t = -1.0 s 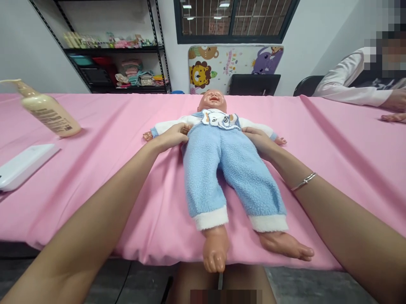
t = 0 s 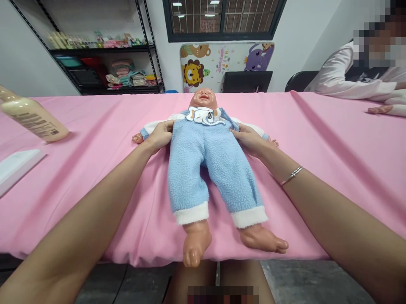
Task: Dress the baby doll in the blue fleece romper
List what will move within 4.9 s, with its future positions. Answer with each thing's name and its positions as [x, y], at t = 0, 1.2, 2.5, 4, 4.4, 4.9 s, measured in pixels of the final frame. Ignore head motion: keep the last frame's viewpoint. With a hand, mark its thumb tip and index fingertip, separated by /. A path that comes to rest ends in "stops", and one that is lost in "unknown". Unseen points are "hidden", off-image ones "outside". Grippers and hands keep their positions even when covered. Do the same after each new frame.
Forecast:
left hand: [179, 137]/[183, 132] [230, 133]/[223, 133] [231, 115]/[246, 91] [214, 87]/[208, 77] [179, 111]/[182, 104] [178, 122]/[173, 136]
right hand: [223, 131]/[225, 131] [237, 116]/[239, 118] unknown

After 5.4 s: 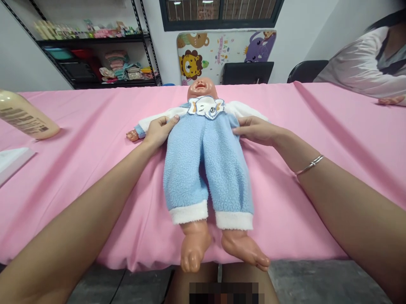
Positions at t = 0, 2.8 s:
right hand: [231, 129]/[233, 128] [231, 116]/[238, 122]

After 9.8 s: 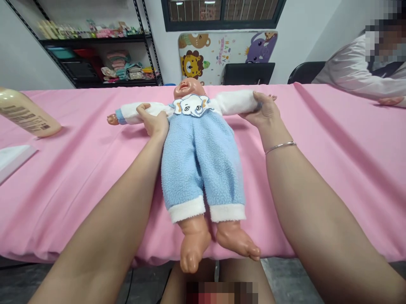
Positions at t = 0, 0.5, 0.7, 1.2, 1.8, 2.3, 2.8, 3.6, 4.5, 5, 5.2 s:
left hand: [163, 121]/[149, 108] [157, 117]/[144, 112] [148, 119]/[140, 114] [157, 110]/[155, 108] [157, 112]/[156, 109] [162, 117]/[163, 113] [171, 127]/[172, 118] [167, 127]/[168, 125] [171, 127]/[173, 127] [174, 125]/[176, 120] [169, 127]/[167, 129]

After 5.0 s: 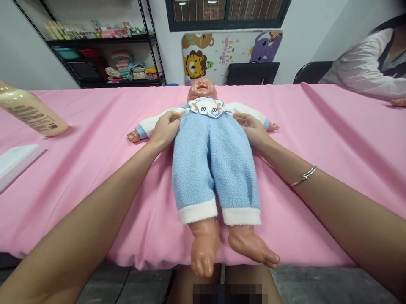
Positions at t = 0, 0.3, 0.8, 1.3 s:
left hand: [180, 125]/[183, 121] [176, 127]/[174, 129] [181, 139]/[180, 132] [170, 133]/[173, 127]
right hand: [228, 127]/[231, 118] [230, 125]/[233, 128] [231, 120]/[239, 123] [235, 115]/[240, 122]

